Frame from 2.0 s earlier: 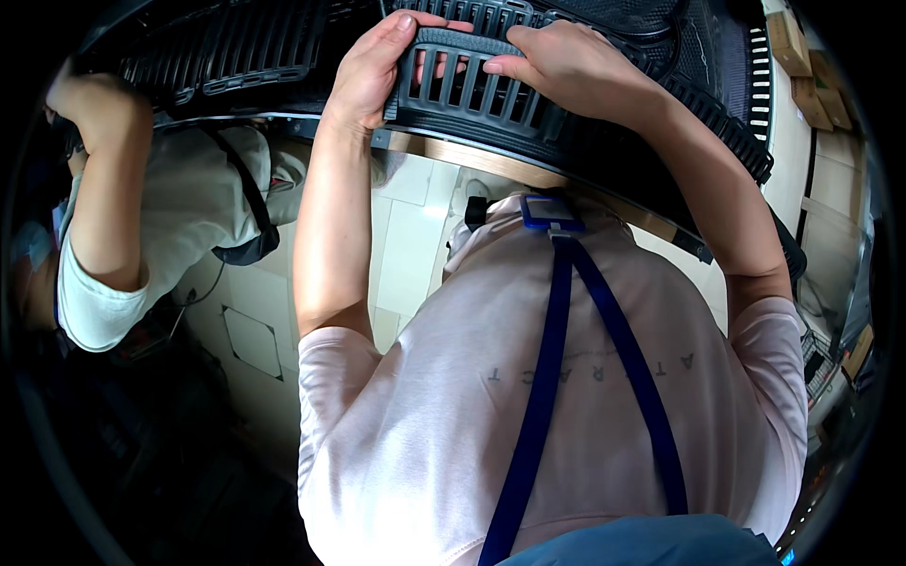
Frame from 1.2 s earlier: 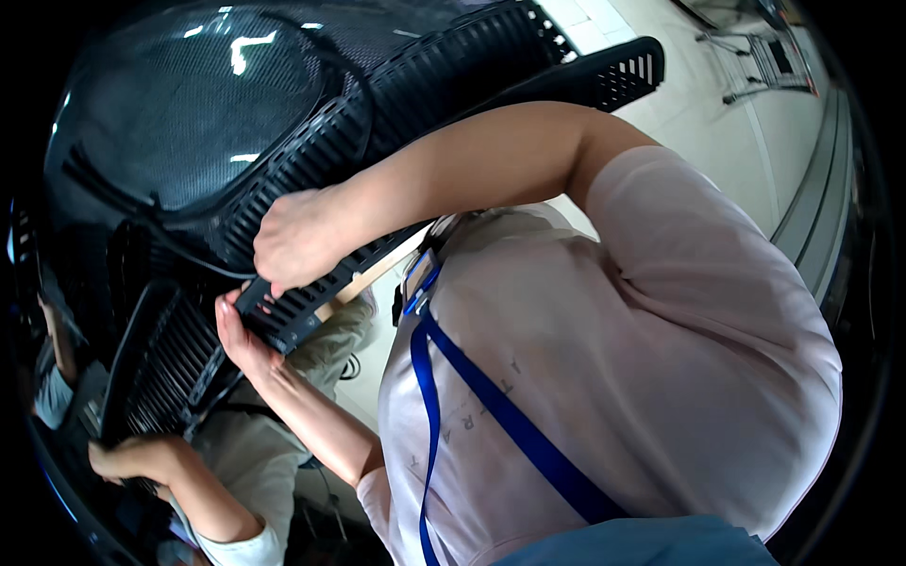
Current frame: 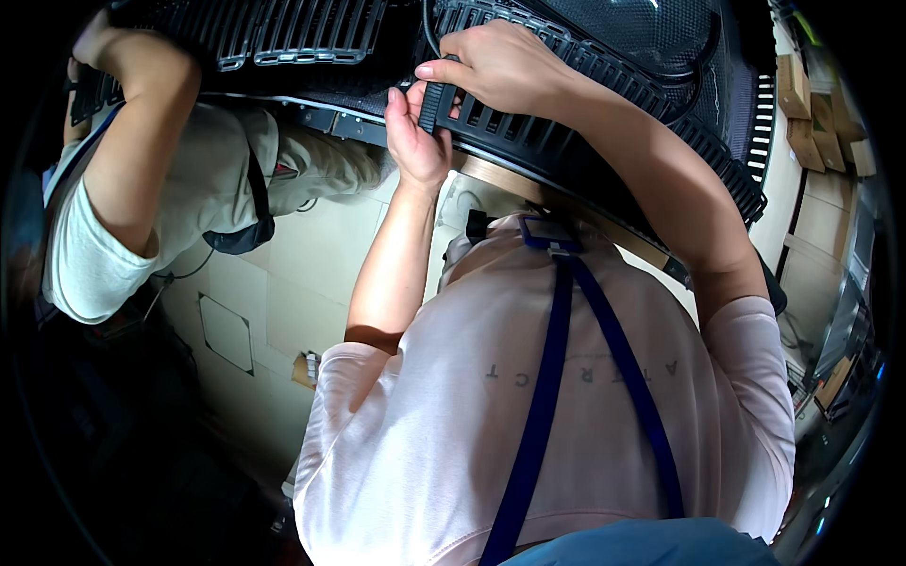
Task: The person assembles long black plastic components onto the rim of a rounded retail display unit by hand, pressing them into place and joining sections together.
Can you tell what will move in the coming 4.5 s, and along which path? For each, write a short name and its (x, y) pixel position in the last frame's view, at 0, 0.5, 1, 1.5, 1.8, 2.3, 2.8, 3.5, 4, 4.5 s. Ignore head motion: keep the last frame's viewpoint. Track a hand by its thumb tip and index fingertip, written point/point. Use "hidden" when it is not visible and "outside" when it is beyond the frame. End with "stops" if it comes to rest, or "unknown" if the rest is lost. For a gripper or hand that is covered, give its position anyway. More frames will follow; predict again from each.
long black slotted plastic panel: (580, 158) (582, 157) (583, 156) (582, 160) (585, 159) (622, 178) (623, 193) (628, 196) (697, 232) (709, 242)
black rubber edge strip: (433, 102) (431, 88) (432, 97) (433, 95) (462, 66) (617, 138) (628, 159) (636, 159) (713, 212) (722, 221)
left hand: (381, 94)/(441, 78) (393, 75)/(447, 89) (383, 86)/(439, 94) (391, 81)/(436, 85) (393, 83)/(432, 85) (450, 71)/(453, 41) (474, 72)/(474, 74) (525, 92)/(486, 84) (574, 105)/(544, 80) (659, 160)/(623, 131)
right hand: (419, 70)/(458, 71) (424, 60)/(458, 73) (415, 68)/(445, 71) (418, 63)/(446, 63) (446, 49)/(472, 47) (609, 210)/(649, 122) (622, 220)/(660, 163) (626, 219)/(666, 165) (781, 287)/(795, 279) (769, 292)/(753, 283)

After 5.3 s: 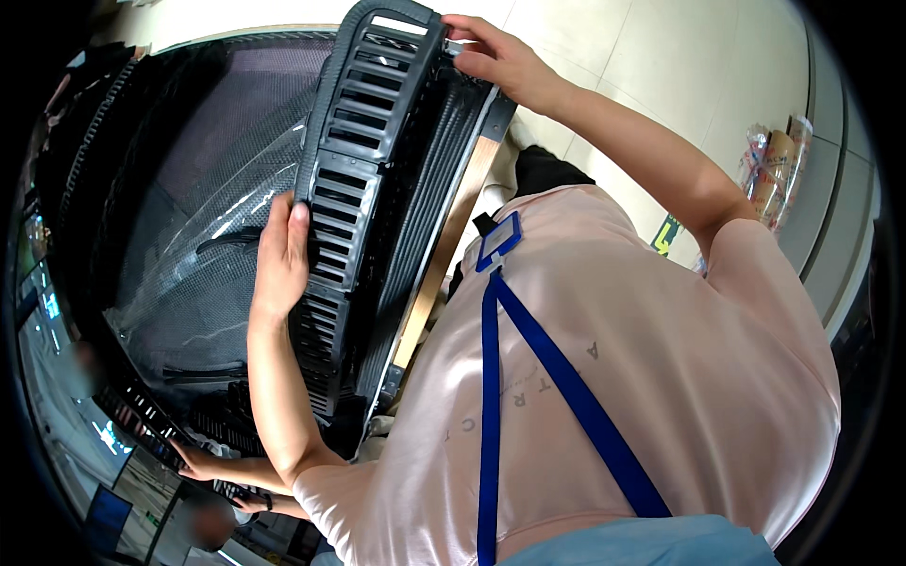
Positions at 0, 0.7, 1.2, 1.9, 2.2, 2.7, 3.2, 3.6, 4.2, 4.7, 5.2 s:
long black slotted plastic panel: (344, 212) (358, 128) (348, 134) (337, 224) (342, 238) (333, 298) (322, 332) (317, 349) (326, 344) (341, 324) (337, 309)
black rubber edge strip: (307, 177) (316, 120) (365, 41) (305, 214) (307, 234) (301, 296) (319, 393) (321, 391) (332, 387) (317, 323) (321, 306)
left hand: (302, 202)/(309, 198) (370, 9)/(383, 38) (351, 35)/(335, 47) (431, 73)/(329, 54) (424, 98)/(311, 73) (347, 377)/(304, 407) (340, 376)/(309, 395) (340, 376)/(313, 391) (347, 376)/(326, 389) (343, 383)/(326, 380) (332, 377)/(321, 376)
right hand: (446, 60)/(436, 24) (439, 81)/(441, 83) (404, 3)/(390, 34) (435, 66)/(331, 35) (448, 51)/(345, 26) (393, 172)/(286, 199) (341, 368)/(287, 386) (338, 378)/(291, 390) (343, 378)/(309, 388) (363, 267)/(322, 242) (353, 233)/(339, 233)

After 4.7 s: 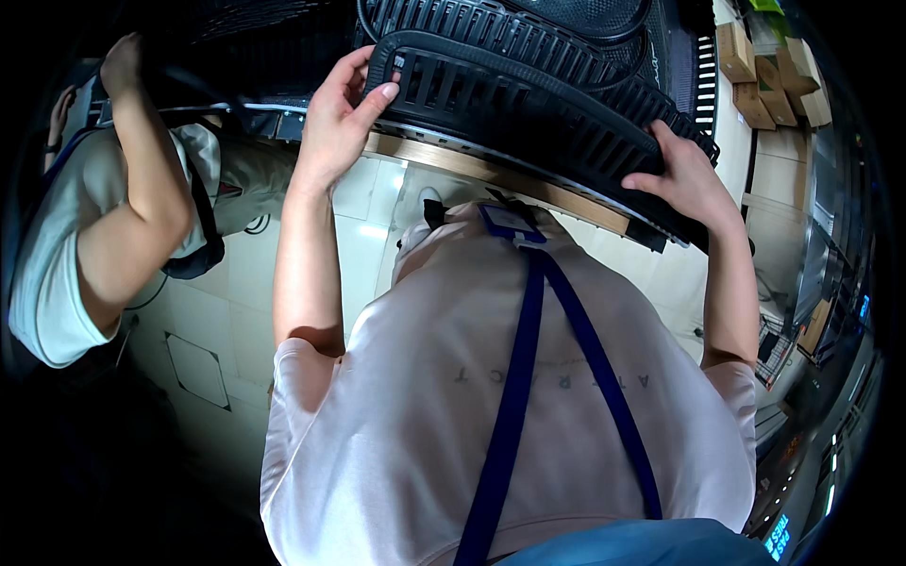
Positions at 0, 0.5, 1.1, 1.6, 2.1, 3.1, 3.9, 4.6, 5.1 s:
long black slotted plastic panel: (552, 120) (585, 128) (597, 98) (593, 102) (601, 108) (584, 107) (612, 160) (617, 165) (625, 162)
black rubber edge strip: (559, 88) (589, 109) (612, 59) (491, 11) (423, 57) (413, 47) (548, 87) (472, 54) (616, 125)
left hand: (391, 85)/(379, 51) (391, 62)/(387, 42) (336, 32)/(379, 2) (393, 51)/(403, 26) (405, 84)/(416, 45) (414, 79)/(397, 46) (427, 32)/(433, 56) (489, 76)/(471, 50) (480, 77)/(462, 51)
right hand: (625, 174)/(644, 135) (657, 177)/(675, 177) (685, 175)/(682, 146) (532, 9)/outside (418, 22)/(440, 32) (411, 1)/(427, 26) (560, 168)/(580, 81) (489, 54)/(503, 65) (520, 85)/(546, 94)

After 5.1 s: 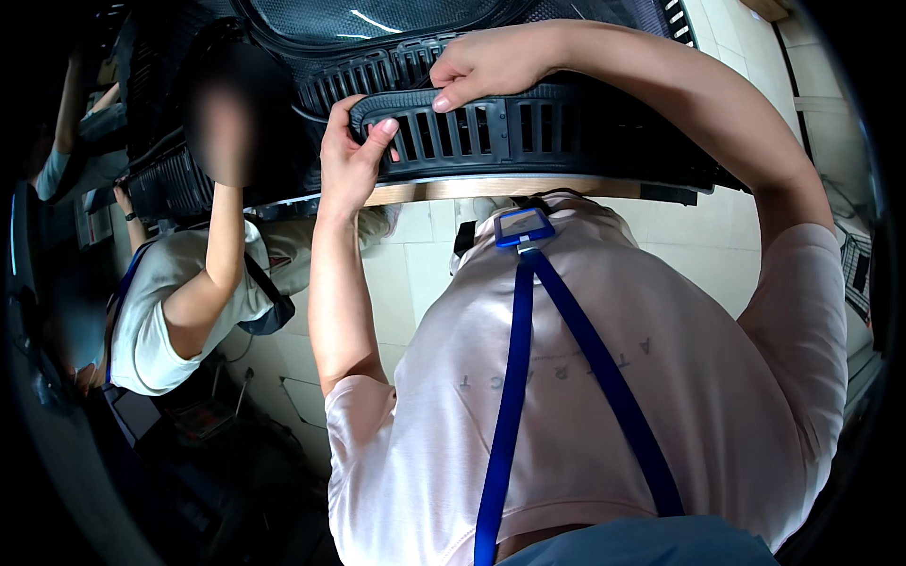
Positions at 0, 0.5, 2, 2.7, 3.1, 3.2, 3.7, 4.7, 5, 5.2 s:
long black slotted plastic panel: (580, 125) (574, 130) (565, 144) (574, 133) (586, 124) (583, 126) (582, 124) (576, 132) stops
black rubber edge strip: (552, 91) (405, 101) (550, 96) (548, 84) (484, 62) (471, 64) (462, 59) (464, 69) (461, 71) (459, 75)
left hand: (398, 118)/(378, 99) (392, 120)/(374, 102) (437, 131)/(415, 75) (470, 167)/(446, 68) (459, 159)/(440, 60) (458, 159)/(438, 59) (460, 160)/(440, 55) (464, 171)/(443, 63) (471, 167)/(444, 66) (455, 115)/(439, 69)
right hand: (423, 110)/(464, 98) (422, 106)/(456, 98) (568, 134)/(597, 98) (565, 108)/(598, 94) (524, 95)/(525, 62) (494, 86)/(492, 58) (487, 61)/(483, 51) (489, 72)/(484, 63) (488, 73)/(487, 68) (491, 76)/(489, 71)

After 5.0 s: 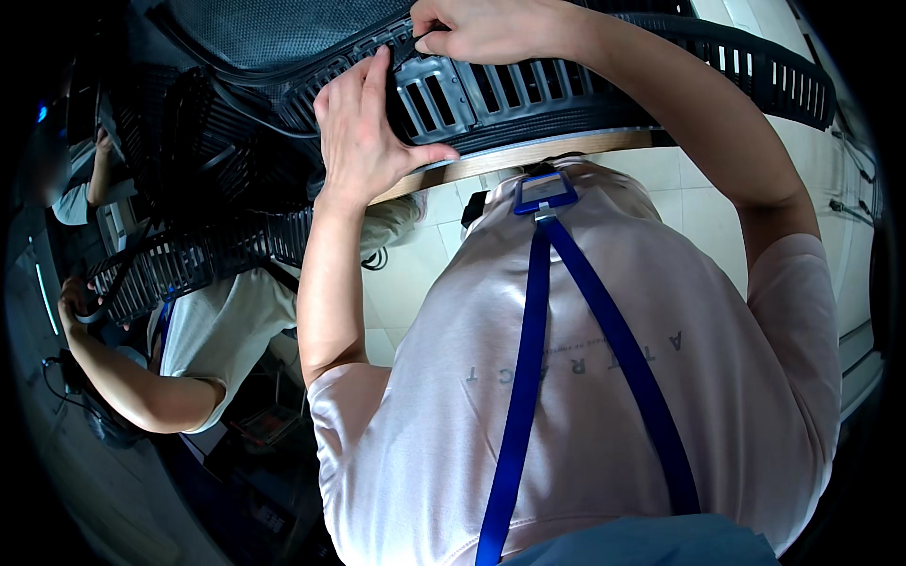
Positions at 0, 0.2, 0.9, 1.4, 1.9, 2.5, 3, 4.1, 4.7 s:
long black slotted plastic panel: (552, 79) (548, 80) (546, 64) (548, 72) (555, 79) (563, 88) (584, 108) (561, 97) (519, 79)
black rubber edge strip: (405, 47) (405, 51) (441, 29) (462, 24) (437, 50) (438, 64) (461, 72) (459, 70) (411, 50)
left hand: (449, 140)/(384, 48) (414, 92)/(385, 51) (436, 102)/(384, 46) (439, 100)/(387, 47) (457, 107)/(404, 53) (447, 116)/(405, 75) (452, 129)/(456, 98) (457, 110)/(457, 103) (389, 101)/(392, 90)
right hand: (431, 41)/(434, 35) (436, 42)/(437, 38) (531, 111)/(466, 8) (476, 63)/(489, 29) (469, 87)/(469, 82) (466, 107)/(455, 84) (510, 119)/(513, 101) (494, 97)/(503, 93) (498, 117)/(442, 35)

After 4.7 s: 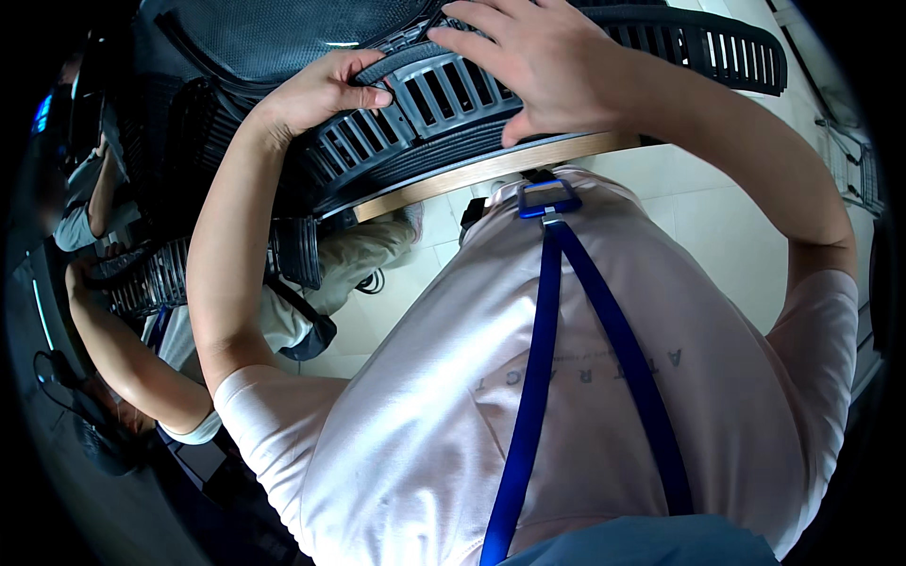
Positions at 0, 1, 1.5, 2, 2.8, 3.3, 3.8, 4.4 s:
long black slotted plastic panel: (517, 78) (485, 58) (494, 61) (492, 54) (493, 66) (506, 54) (510, 4) (533, 34)
black rubber edge strip: (418, 52) (430, 8) (452, 28) (479, 17) (482, 22) (439, 20) outside (471, 4)
left hand: (397, 101)/(398, 92) (353, 84)/(379, 48) (351, 83)/(351, 78) (313, 104)/(321, 101) (312, 162)/(314, 156) outside unknown
right hand: (499, 113)/(447, 37) (512, 90)/(451, 34) (512, 89)/(461, 47) (436, 119)/(382, 105) (446, 112)/(400, 102) (451, 121)/(398, 114) (477, 28)/outside outside/(533, 2)

